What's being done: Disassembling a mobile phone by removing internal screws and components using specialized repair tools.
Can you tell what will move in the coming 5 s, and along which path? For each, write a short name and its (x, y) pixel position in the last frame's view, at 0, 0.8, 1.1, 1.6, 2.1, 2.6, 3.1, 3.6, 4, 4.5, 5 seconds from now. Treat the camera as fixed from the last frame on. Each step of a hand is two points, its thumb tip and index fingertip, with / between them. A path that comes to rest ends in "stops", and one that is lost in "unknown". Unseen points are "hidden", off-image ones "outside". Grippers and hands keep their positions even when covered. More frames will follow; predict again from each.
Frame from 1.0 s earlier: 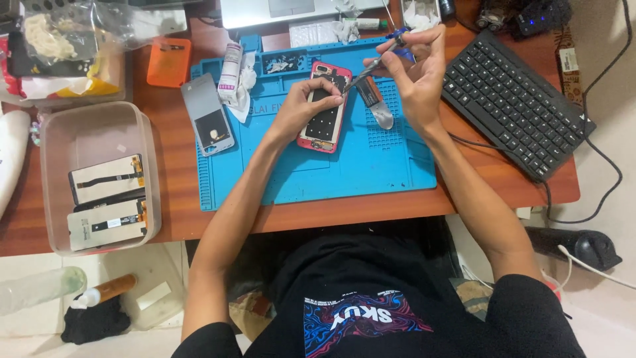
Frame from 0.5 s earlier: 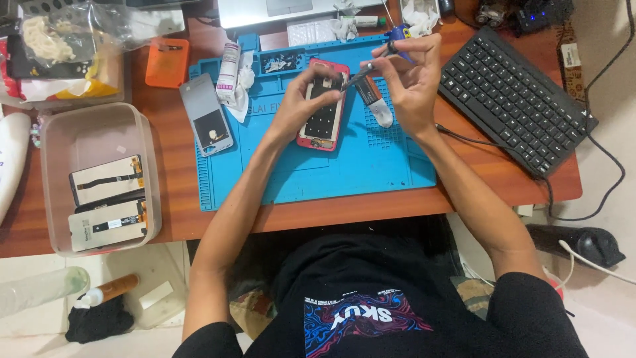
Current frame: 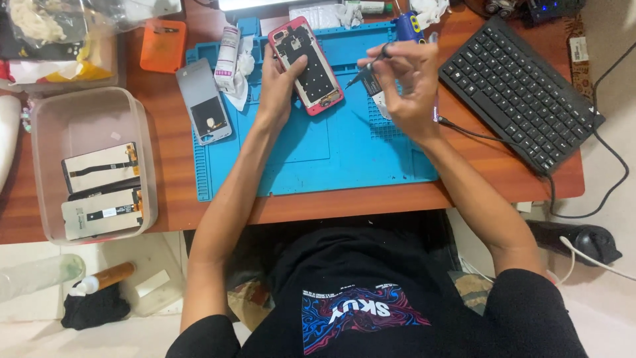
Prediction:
opened red phone: (306, 66) (305, 68) (306, 67) (306, 67) (306, 67) (307, 67) (309, 78) (322, 88) (332, 99) stops
gray precision screwdriver: (368, 68) (354, 76) (356, 76) (354, 76) (353, 80) (358, 75) (386, 63) (388, 58) (383, 53) stops
left hand: (304, 56)/(290, 41) (304, 57)/(288, 44) (305, 57)/(290, 44) (304, 57)/(290, 44) (304, 56)/(290, 43) (305, 57)/(290, 42) (309, 61)/(285, 28) (327, 66)/(335, 68) (350, 90)/(356, 80) (347, 86)/(344, 88) (344, 81)/(341, 88)
right hand: (378, 65)/(391, 50) (355, 76)/(363, 64) (361, 74)/(371, 62) (358, 74)/(369, 65) (356, 77)/(367, 64) (361, 70)/(371, 54) (385, 50)/(395, 31) (388, 47)/(401, 30) (398, 38)/(421, 25) (394, 41)/(418, 31) (400, 41)/(421, 35)

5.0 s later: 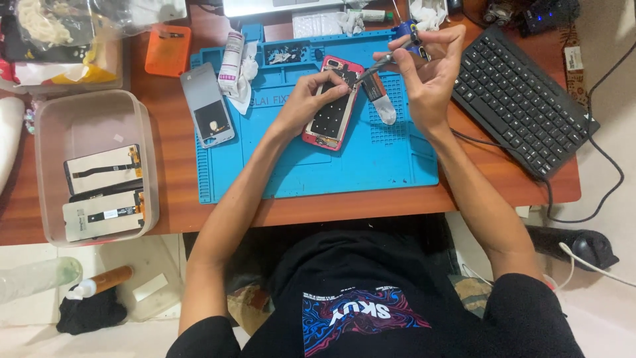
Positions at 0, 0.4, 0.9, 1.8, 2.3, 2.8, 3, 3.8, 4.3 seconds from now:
gray precision screwdriver: (385, 60) (382, 61) (392, 59) (388, 61) (382, 65) (394, 65) (391, 71) (392, 55) (386, 59)
left hand: (346, 86)/(343, 93) (344, 86)/(341, 91) (347, 93)/(342, 44) (345, 95)/(330, 61) (345, 94)/(326, 61) (345, 89)/(332, 42) (345, 87)/(349, 74) (352, 96)/(350, 91) (350, 95)/(348, 95)
right hand: (401, 48)/(422, 42) (397, 52)/(420, 45) (403, 54)/(424, 47) (376, 69)/(402, 56) (386, 63)/(400, 55) (393, 54)/(404, 35) (390, 58)/(399, 38) (407, 40)/(430, 27) (398, 45)/(421, 34)

